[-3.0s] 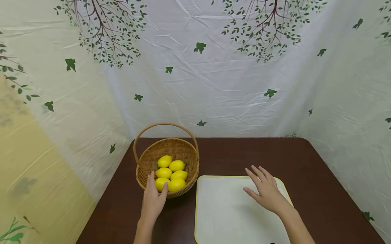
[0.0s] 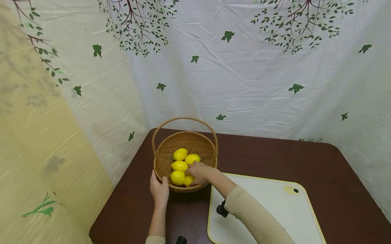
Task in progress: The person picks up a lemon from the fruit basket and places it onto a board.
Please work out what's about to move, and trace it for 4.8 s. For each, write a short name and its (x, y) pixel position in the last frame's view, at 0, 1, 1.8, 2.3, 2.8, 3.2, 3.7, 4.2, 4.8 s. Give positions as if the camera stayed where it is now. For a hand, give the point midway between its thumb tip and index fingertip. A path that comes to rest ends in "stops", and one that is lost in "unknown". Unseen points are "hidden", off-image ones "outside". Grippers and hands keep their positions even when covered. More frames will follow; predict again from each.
yellow lemon: (189, 181) (194, 178) (194, 174) (194, 170) (203, 162) (222, 157) (248, 158) (268, 167) (278, 181)
right hand: (194, 180) (200, 177) (199, 174) (199, 169) (206, 162) (224, 159) (250, 158) (269, 168) (281, 180)

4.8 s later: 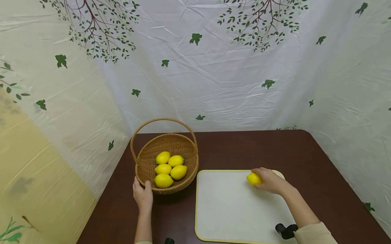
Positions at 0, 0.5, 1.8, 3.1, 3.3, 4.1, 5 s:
right hand: (258, 177) (259, 179) (255, 179) (240, 169) (232, 165) (204, 166) (182, 171)

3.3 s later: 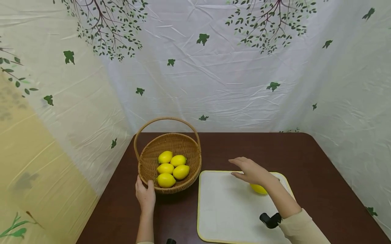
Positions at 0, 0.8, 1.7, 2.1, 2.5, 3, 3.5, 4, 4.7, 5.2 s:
right hand: (236, 167) (208, 166) (185, 172) (182, 174) (181, 178) (180, 181) (181, 177) (182, 171) stops

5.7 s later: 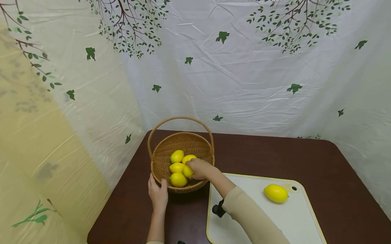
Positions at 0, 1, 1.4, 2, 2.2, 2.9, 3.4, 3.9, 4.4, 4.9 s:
yellow lemon: (189, 171) (196, 165) (207, 163) (223, 164) (228, 166) (239, 177) (244, 184) (246, 187) (247, 189) (249, 190)
right hand: (194, 171) (201, 164) (212, 162) (228, 163) (233, 165) (244, 176) (249, 182) (250, 186) stops

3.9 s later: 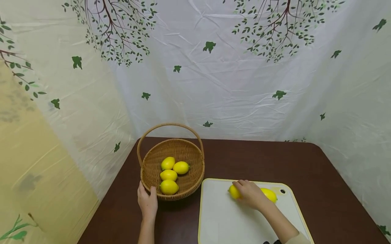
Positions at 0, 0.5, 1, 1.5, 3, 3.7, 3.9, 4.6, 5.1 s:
right hand: (240, 190) (241, 191) (240, 190) (234, 186) (184, 174) (179, 179) (179, 181) (175, 184) (174, 185)

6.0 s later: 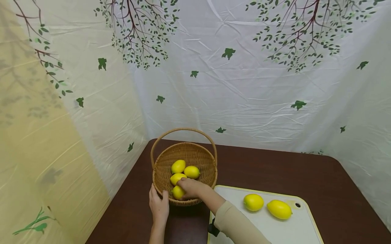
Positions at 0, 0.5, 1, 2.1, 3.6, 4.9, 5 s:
yellow lemon: (178, 192) (180, 192) (182, 186) (205, 170) (230, 188) (228, 195) (228, 195)
right hand: (185, 191) (187, 191) (189, 186) (210, 171) (236, 187) (233, 194) (233, 193)

